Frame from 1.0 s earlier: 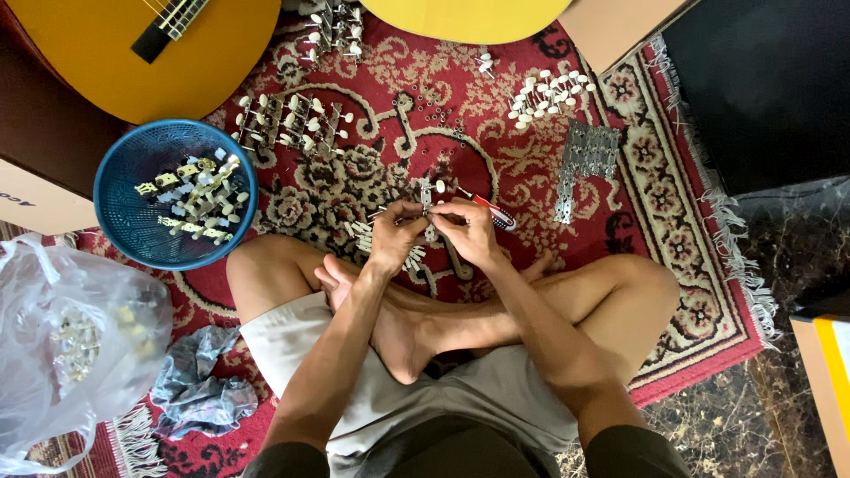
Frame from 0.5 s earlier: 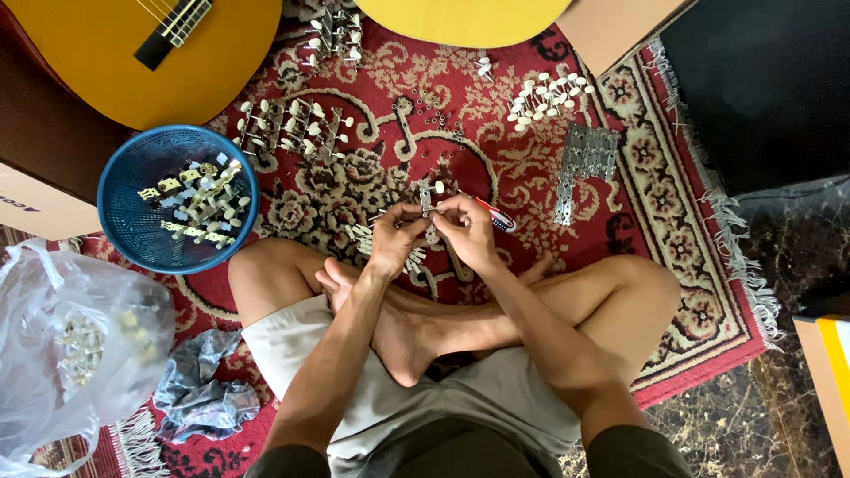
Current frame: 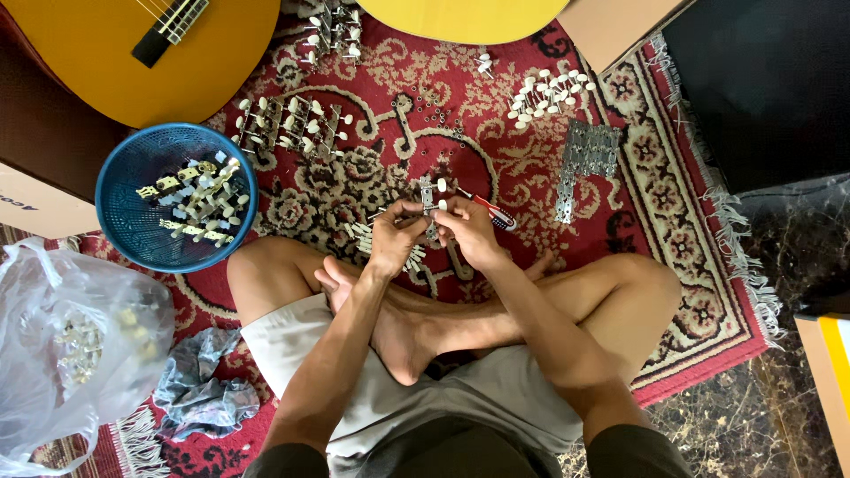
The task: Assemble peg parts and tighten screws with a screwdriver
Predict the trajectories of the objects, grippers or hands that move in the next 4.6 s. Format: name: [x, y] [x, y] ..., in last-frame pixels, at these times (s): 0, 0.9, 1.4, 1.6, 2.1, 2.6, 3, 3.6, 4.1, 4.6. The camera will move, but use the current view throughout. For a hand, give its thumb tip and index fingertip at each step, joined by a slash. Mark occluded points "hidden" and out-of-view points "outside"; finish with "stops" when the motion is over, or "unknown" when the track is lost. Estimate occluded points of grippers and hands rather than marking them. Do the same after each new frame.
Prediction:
screwdriver with stars-and-stripes handle: [491, 211] [484, 212] [455, 232] stops
right hand: [432, 215]/[435, 215] [479, 221]/[483, 209] [456, 237]/[455, 225] [456, 237]/[456, 224] [454, 238]/[456, 224] [456, 242]/[466, 230] stops

